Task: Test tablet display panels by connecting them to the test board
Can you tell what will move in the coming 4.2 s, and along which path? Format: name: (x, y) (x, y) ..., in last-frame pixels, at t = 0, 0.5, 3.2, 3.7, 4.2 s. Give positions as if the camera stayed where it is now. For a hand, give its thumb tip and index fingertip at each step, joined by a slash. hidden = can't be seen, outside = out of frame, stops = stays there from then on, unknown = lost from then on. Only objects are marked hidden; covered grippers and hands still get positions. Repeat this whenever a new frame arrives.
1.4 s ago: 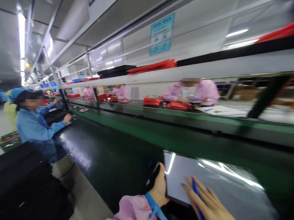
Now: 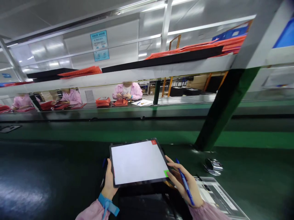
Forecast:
tablet display panel with black ribbon cable: (139, 162) (137, 162) (134, 200) (153, 206) (153, 208)
blue pen: (185, 183) (220, 196) hidden hidden hidden
test board with orange flex cable: hidden (200, 193) hidden (196, 187) (196, 187)
left hand: (111, 158)/(121, 157) (112, 158)/(120, 156) (129, 214)/(136, 213) (129, 205)/(137, 206) (123, 198)/(134, 194)
right hand: (167, 170)/(167, 166) (203, 184)/(201, 179) unknown

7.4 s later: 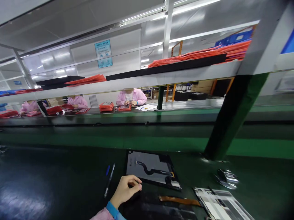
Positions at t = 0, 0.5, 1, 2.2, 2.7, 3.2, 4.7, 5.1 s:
tablet display panel with black ribbon cable: hidden (155, 136) hidden (143, 136) stops
blue pen: hidden (177, 157) hidden (226, 205) (211, 213) (196, 216) (203, 215) (202, 216)
test board with orange flex cable: (212, 205) (212, 205) hidden (218, 214) (217, 212) (216, 209) (217, 206) (217, 205)
left hand: (142, 186)/(142, 184) (158, 218)/(152, 192) (160, 218)/(154, 195) unknown

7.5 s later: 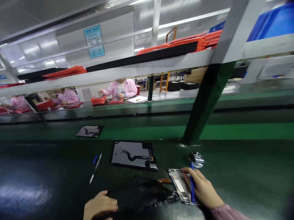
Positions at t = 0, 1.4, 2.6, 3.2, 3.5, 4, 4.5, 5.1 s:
tablet display panel with black ribbon cable: (140, 199) (132, 172) (132, 172) (138, 181) (139, 184) (145, 174) (136, 171) (129, 167)
blue pen: (192, 183) (165, 187) (163, 184) (178, 183) (182, 188) (197, 192) (189, 190) (166, 184)
test board with orange flex cable: (183, 185) hidden hidden hidden hidden hidden (176, 183) (176, 183)
left hand: outside/(116, 210) (112, 170)/(103, 157) (117, 171)/(107, 157) (109, 160)/(109, 156) (109, 162)/(111, 163) (117, 180)/(113, 160) (118, 176)/(115, 168) (117, 172)/(114, 166)
right hand: (184, 172)/(182, 171) (156, 181)/(161, 165) (153, 184)/(161, 162) (160, 173)/(167, 172) (163, 174)/(175, 180) (180, 198)/(180, 180) (164, 175)/(174, 180) (148, 167)/(160, 181)

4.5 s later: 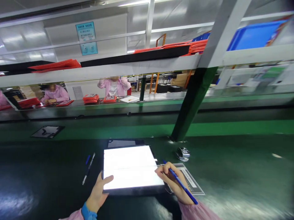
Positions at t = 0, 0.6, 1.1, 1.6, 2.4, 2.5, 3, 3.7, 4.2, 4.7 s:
tablet display panel with black ribbon cable: (132, 169) (124, 165) (127, 166) (129, 166) (132, 167) (130, 167) (131, 169) (131, 167) (130, 166) (129, 166)
blue pen: (181, 183) (161, 179) (164, 152) (171, 164) (178, 173) (157, 174) (150, 192) (173, 184) (176, 186) (181, 176)
right hand: (158, 170)/(167, 174) (144, 163)/(156, 176) (145, 151)/(157, 149) (155, 149)/(165, 156) (161, 155)/(160, 153) (150, 159)/(146, 154) (146, 177)/(134, 173) (156, 170)/(157, 158) (159, 175)/(159, 159) (171, 167)/(169, 159)

